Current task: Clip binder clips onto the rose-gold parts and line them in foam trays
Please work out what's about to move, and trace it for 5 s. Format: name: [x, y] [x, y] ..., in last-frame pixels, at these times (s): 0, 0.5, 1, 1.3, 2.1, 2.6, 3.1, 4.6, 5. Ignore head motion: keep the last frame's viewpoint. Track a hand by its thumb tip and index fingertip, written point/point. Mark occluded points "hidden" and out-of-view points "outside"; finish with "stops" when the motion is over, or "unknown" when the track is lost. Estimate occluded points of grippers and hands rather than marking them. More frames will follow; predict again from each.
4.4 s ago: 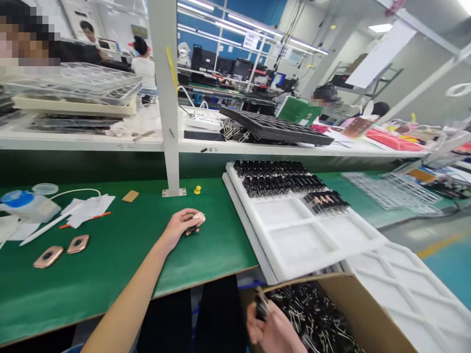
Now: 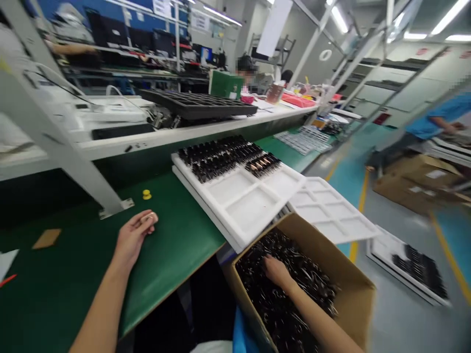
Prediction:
black binder clip: hidden hidden [238, 294] [156, 291] [162, 221] [163, 217] [154, 220] [146, 231] [145, 233]
right hand: [265, 265]/[262, 264] [259, 266]/[259, 268] [235, 292]/[245, 292] [153, 297]/[169, 287] [166, 220]/[171, 213] [167, 207]/[170, 212] [159, 209]/[164, 214] [244, 280]/[245, 271] [247, 284]/[244, 281]

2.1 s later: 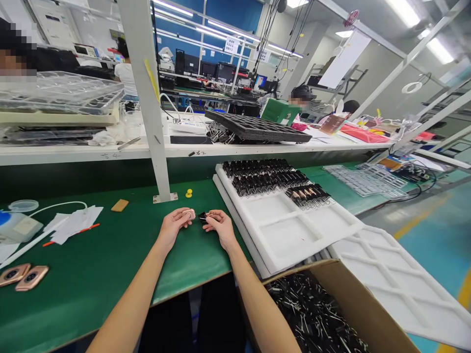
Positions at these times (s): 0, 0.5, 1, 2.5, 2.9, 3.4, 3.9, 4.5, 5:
rose-gold part: [191, 214] [192, 215] [190, 215] [192, 210] [192, 212] [192, 216] [191, 216] [195, 220] [198, 225]
black binder clip: [203, 217] [204, 214] [197, 214] [190, 220] [190, 222] [188, 227] [186, 227] [188, 229] [190, 232]
black binder clip: hidden hidden hidden hidden hidden hidden [215, 277] [206, 221] [207, 228]
left hand: [192, 213]/[192, 209] [192, 213]/[192, 209] [193, 214]/[191, 210] [198, 211]/[194, 206] [197, 212]/[195, 207] [196, 214]/[195, 211] [194, 215]/[193, 213] [196, 218]/[197, 214] [200, 222]/[200, 219]
right hand: [207, 217]/[211, 212] [210, 207]/[210, 211] [204, 206]/[205, 211] [262, 313]/[264, 304] [265, 319]/[261, 313] unknown

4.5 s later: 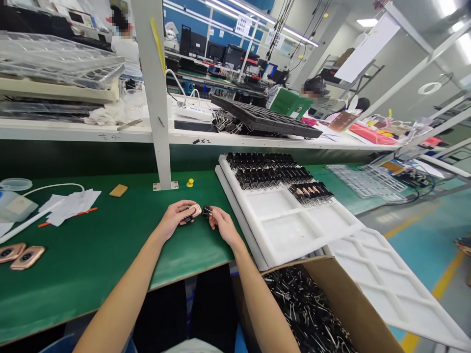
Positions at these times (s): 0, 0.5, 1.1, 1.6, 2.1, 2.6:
rose-gold part: [195, 210] [198, 215] [199, 218] [199, 223] [199, 222] [250, 218]
black binder clip: [188, 219] [189, 222] [190, 224] [190, 220] [191, 221] [237, 209]
black binder clip: [206, 212] [207, 218] [211, 218] [209, 222] [207, 222] [260, 224]
left hand: [196, 208]/[197, 204] [200, 213]/[200, 209] [202, 216]/[202, 212] [204, 221]/[207, 217] [204, 221]/[206, 216] [195, 202]/[200, 200]
right hand: [212, 209]/[207, 210] [213, 215]/[208, 216] [218, 214]/[216, 209] [216, 216]/[214, 210] [215, 216]/[212, 208] [259, 223]/[259, 218]

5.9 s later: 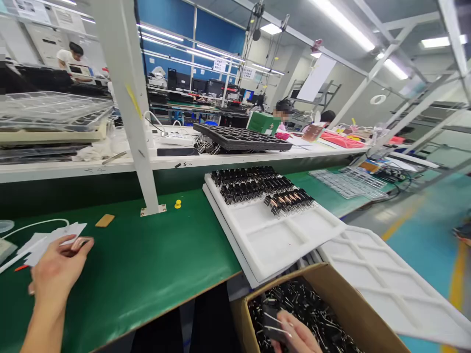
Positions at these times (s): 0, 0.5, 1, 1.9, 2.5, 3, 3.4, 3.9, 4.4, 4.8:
rose-gold part: hidden [183, 223] [177, 218] [169, 214] stops
black binder clip: [273, 322] [194, 220] [187, 218] [186, 219] [186, 217] [183, 219] [180, 221] [169, 226] stops
right hand: [273, 314]/[270, 339] [201, 213]/[198, 223] [190, 210]/[191, 222] [191, 216]/[190, 222] [193, 216]/[190, 219] [191, 218]/[190, 221] [193, 245]/[194, 245] [267, 337]/[266, 328] [263, 341]/[259, 344] [260, 337]/[256, 337]

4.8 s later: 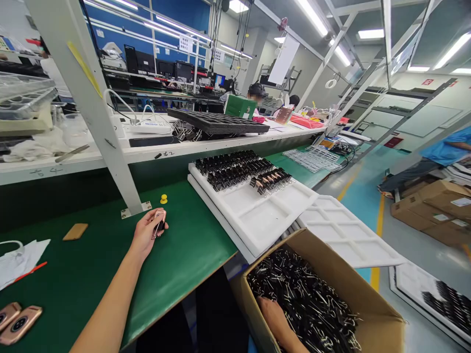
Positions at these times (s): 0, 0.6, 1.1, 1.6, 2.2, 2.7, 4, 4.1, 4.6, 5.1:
rose-gold part: [160, 216] [165, 217] [166, 221] [171, 224] [169, 221] [172, 220] [172, 225] [172, 226] [174, 228] [254, 187]
black binder clip: [159, 227] [163, 228] [161, 231] [165, 236] [164, 235] [165, 231] [161, 227] [160, 227] [164, 228] [249, 191]
black binder clip: hidden [315, 272] [200, 219] [180, 222] [182, 220] [184, 215] [180, 223] [179, 224] [181, 227] [260, 194]
left hand: [166, 213]/[164, 210] [170, 214]/[170, 212] [169, 217]/[171, 222] [176, 221]/[179, 217] [175, 221]/[178, 220] [175, 220]/[172, 214] [175, 225]/[176, 218] [175, 225]/[176, 218] [176, 227]/[176, 221] [161, 213]/[168, 209]
right hand: [260, 306]/[256, 308] [325, 279]/[323, 283] [210, 214]/[205, 219] [181, 212]/[180, 219] [185, 211]/[185, 216] [190, 211]/[189, 211] [187, 215]/[185, 223] [186, 216]/[184, 224] [180, 220]/[180, 220] [252, 191]/[255, 192]

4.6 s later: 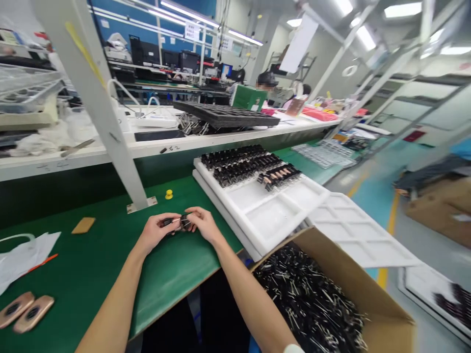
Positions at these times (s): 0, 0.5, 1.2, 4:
rose-gold part: [179, 224] [263, 185] [265, 182] [257, 186]
rose-gold part: [34, 313] hidden hidden [165, 217]
black binder clip: [169, 224] [257, 188] [257, 180] [251, 184]
black binder clip: [186, 224] [269, 191] [268, 187] [259, 193]
left hand: [181, 223]/[181, 217] [166, 209]/[173, 205] [167, 211]/[174, 206] [172, 214]/[171, 209]
right hand: [186, 217]/[185, 216] [260, 188]/[263, 189] [263, 185]/[266, 186] [282, 292]/[266, 288]

